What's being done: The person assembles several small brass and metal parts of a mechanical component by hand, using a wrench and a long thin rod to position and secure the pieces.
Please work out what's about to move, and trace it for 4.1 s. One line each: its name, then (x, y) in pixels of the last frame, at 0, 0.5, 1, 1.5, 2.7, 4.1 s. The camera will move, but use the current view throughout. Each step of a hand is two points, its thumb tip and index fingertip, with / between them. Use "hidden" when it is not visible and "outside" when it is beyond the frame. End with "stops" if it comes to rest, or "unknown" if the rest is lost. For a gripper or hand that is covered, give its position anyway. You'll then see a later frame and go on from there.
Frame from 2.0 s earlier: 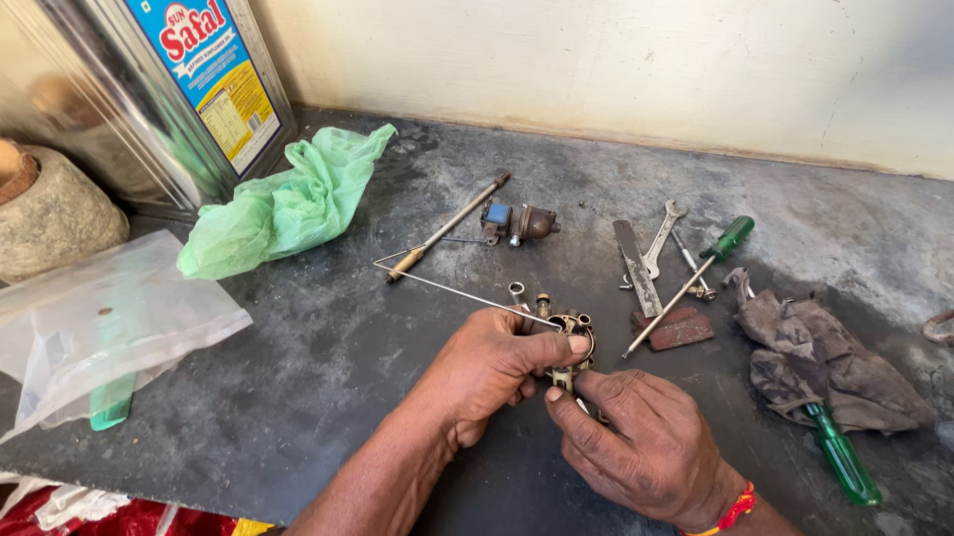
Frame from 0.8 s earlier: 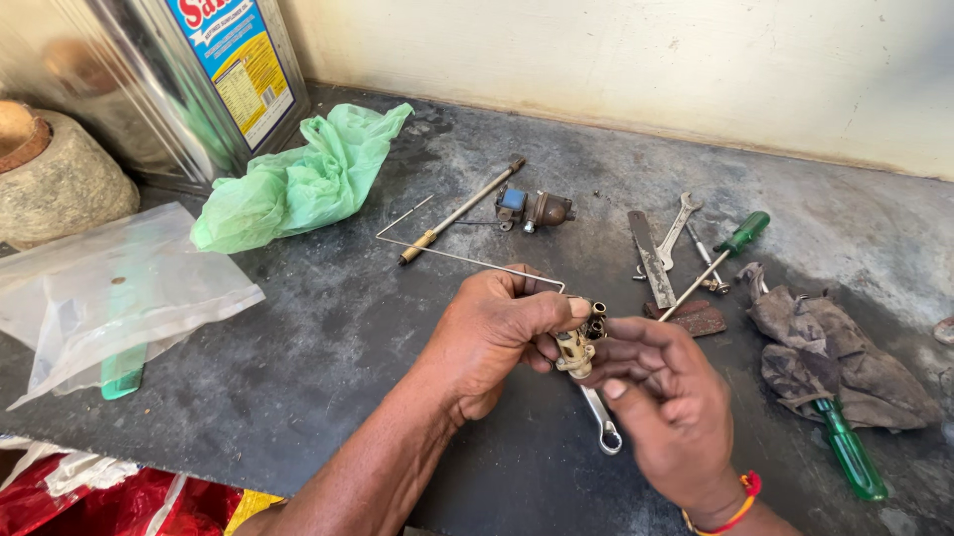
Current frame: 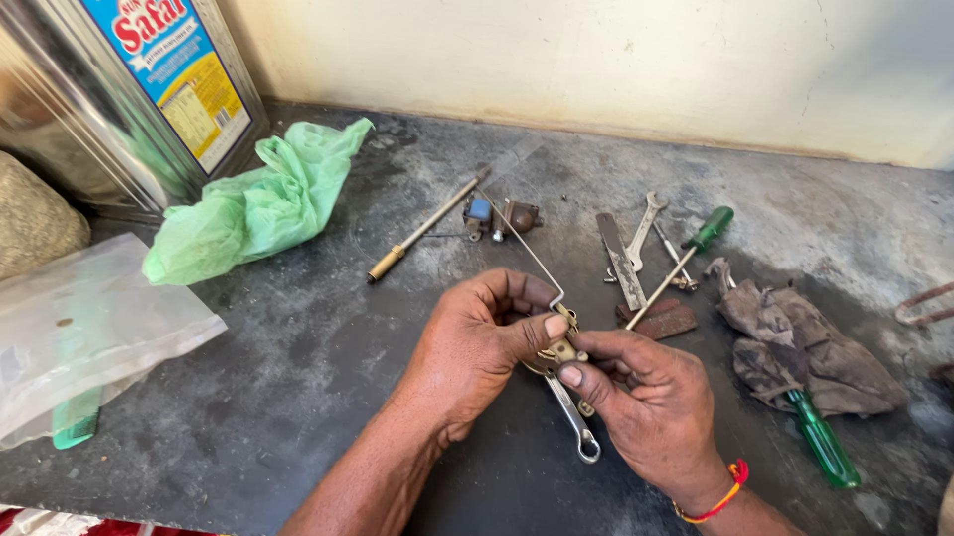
cream valve piece with long bent rod: (560, 348) (553, 345) (549, 333) (542, 328) (533, 295) (549, 299)
small brass pin with black head: hidden (611, 429) (611, 429) (600, 423) (635, 307) (601, 310)
left hand: (563, 323)/(555, 307) (553, 314)/(548, 311) (537, 302)/(531, 300) (524, 296)/(520, 291) (498, 271)/(492, 257) (514, 277)/(496, 259)
right hand: (571, 372)/(570, 340) (576, 348)/(562, 332) (630, 366)/(628, 363) (590, 445)/(591, 410) (656, 311)/(635, 300) (633, 319)/(621, 305)

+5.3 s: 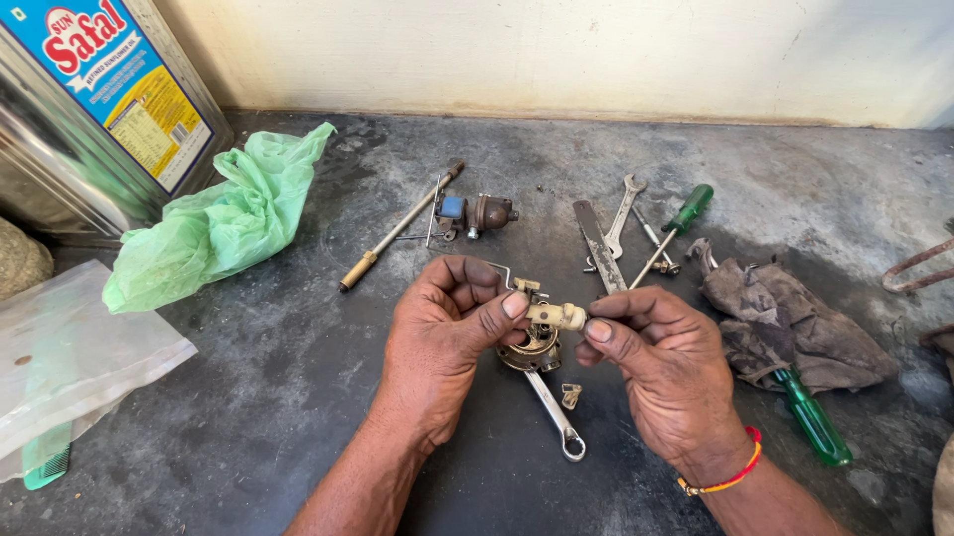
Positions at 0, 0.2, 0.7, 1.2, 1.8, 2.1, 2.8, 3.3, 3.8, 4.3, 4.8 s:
cream valve piece with long bent rod: (553, 316) (557, 316) (568, 316) (565, 315) (565, 314) (590, 292) (573, 313) (566, 323) stops
small brass pin with black head: (587, 320) hidden hidden hidden hidden hidden (614, 332) (611, 342) (615, 346) stops
left hand: (517, 296)/(498, 279) (520, 297)/(504, 284) (532, 292)/(507, 271) (531, 284)/(522, 257) (525, 284)/(541, 271) (534, 304)/(531, 284) (532, 316)/(540, 260) (522, 316)/(523, 277) (519, 316)/(523, 276) (519, 314)/(528, 279) (520, 314)/(530, 282)
right hand: (602, 328)/(599, 311) (602, 331)/(601, 314) (610, 330)/(598, 304) (609, 343)/(597, 301) (610, 346)/(600, 313) (642, 323)/(629, 289) (631, 334)/(606, 304) (616, 361)/(626, 328) (629, 359)/(643, 330) (625, 361)/(640, 341) (622, 364)/(637, 339)

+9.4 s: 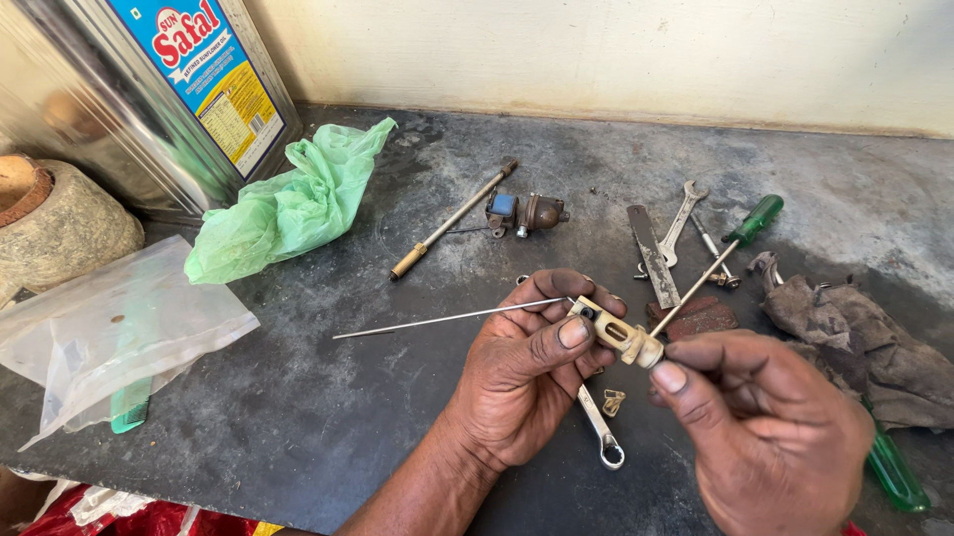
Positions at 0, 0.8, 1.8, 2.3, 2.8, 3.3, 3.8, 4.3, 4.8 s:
cream valve piece with long bent rod: (619, 333) (609, 318) (618, 327) (703, 293) (763, 263) (691, 297) (672, 305) (668, 316) (661, 330)
left hand: (576, 320)/(581, 288) (585, 323)/(573, 281) (639, 352)/(611, 290) (642, 381)/(609, 279) (762, 518)/(762, 414) (641, 338)/(654, 307) (616, 332)/(633, 319) (616, 333)/(632, 325) (649, 350)/(638, 284)
right hand: (673, 367)/(685, 344) (663, 373)/(661, 337) (676, 341)/(665, 342) (763, 308)/(762, 307) (838, 283)/(834, 287) (757, 316)/(740, 310) (735, 326)/(710, 318) (724, 334)/(699, 325) (713, 335)/(695, 330)

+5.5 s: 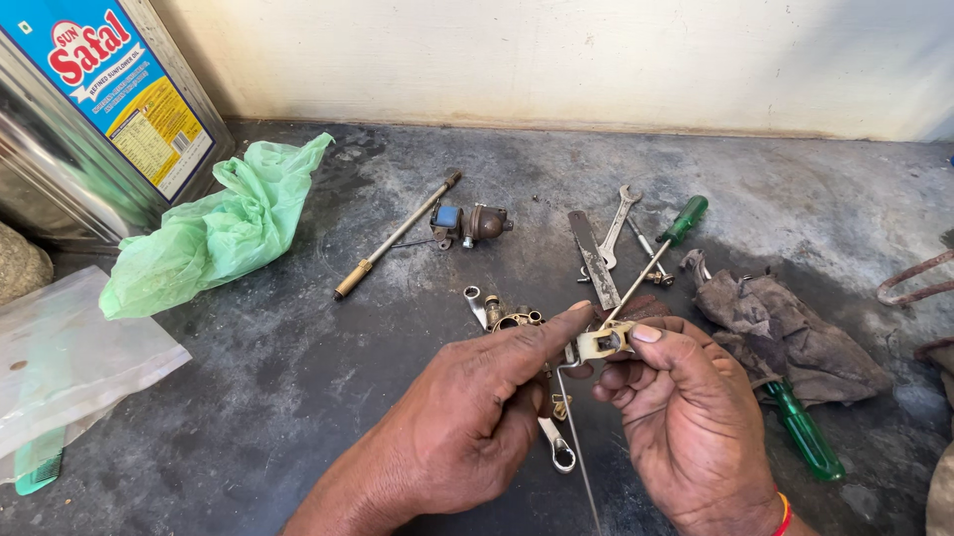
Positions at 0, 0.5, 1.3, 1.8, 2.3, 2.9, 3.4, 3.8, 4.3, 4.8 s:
cream valve piece with long bent rod: (602, 342) (602, 342) (558, 345) (543, 345) (542, 347) (535, 348) (527, 336) (522, 325) (526, 326) (543, 351)
left hand: (526, 407)/(587, 302) (584, 397)/(573, 312) (546, 344)/(537, 329) (526, 335)/(512, 326) (524, 331)/(507, 337) (514, 317)/(495, 328) (497, 302)/(479, 335) (481, 293)/(501, 324) (486, 300)/(499, 330) (529, 319)/(535, 367)
right hand: (654, 338)/(636, 341) (645, 337)/(626, 337) (593, 354)/(578, 355) (589, 361)/(566, 354) (577, 368)/(560, 353) (581, 372)/(562, 360) (594, 367)/(564, 354) (596, 359)/(567, 344) (588, 343)/(567, 328) (574, 367)/(547, 350)

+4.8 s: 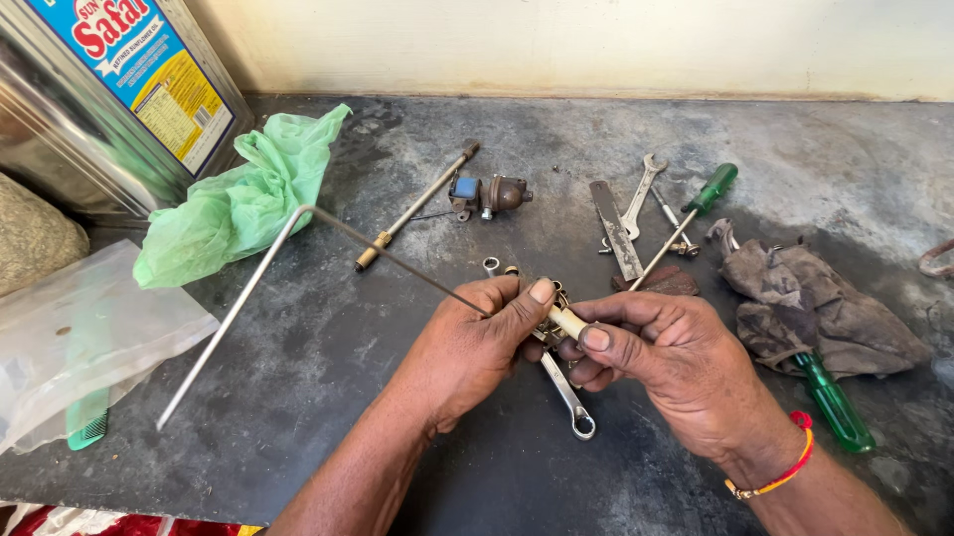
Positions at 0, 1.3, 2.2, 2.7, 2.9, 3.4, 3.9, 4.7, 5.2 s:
cream valve piece with long bent rod: (563, 317) (523, 283) (536, 279) (548, 284) (548, 282) (550, 285) (551, 285) (556, 287) (553, 295)
small flat brass clip: (578, 373) (578, 373) (566, 343) (557, 329) (562, 322) (555, 319) stops
left hand: (550, 285)/(556, 333) (498, 260)/(502, 277) (506, 259)/(508, 279) (519, 264)/(523, 285) (517, 262)/(521, 285) (521, 264)/(529, 284) (523, 263)/(531, 284) (526, 265)/(534, 284) (527, 270)/(534, 287)
right hand: (595, 333)/(568, 317) (594, 387)/(588, 356) (568, 369)/(567, 350) (562, 350)/(565, 333) (574, 341)/(571, 311) (574, 342)/(574, 318) (576, 343)/(571, 319) (570, 337)/(566, 318) (565, 338)/(590, 308)

